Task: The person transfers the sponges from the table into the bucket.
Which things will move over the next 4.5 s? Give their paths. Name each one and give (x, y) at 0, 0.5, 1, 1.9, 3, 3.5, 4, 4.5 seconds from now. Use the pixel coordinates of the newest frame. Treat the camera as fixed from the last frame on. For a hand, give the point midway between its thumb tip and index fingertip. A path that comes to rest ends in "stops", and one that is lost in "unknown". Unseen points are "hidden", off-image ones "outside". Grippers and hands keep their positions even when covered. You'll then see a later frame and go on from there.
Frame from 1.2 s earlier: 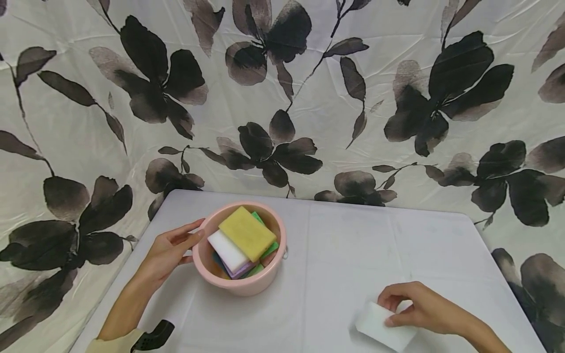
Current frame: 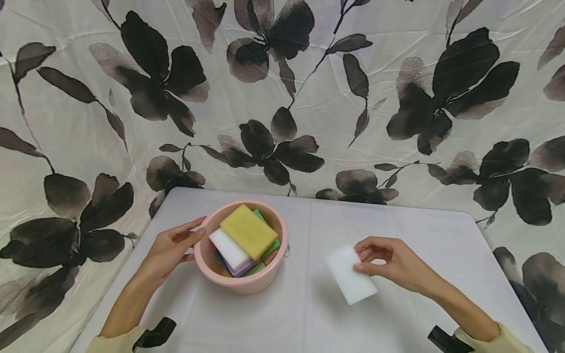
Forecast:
white sponge: (351, 274) (332, 258) (310, 246) (259, 235) (227, 249) stops
right hand: (347, 259) (330, 244) (308, 233) (259, 223) (221, 236) (224, 226) (255, 219) (291, 218)

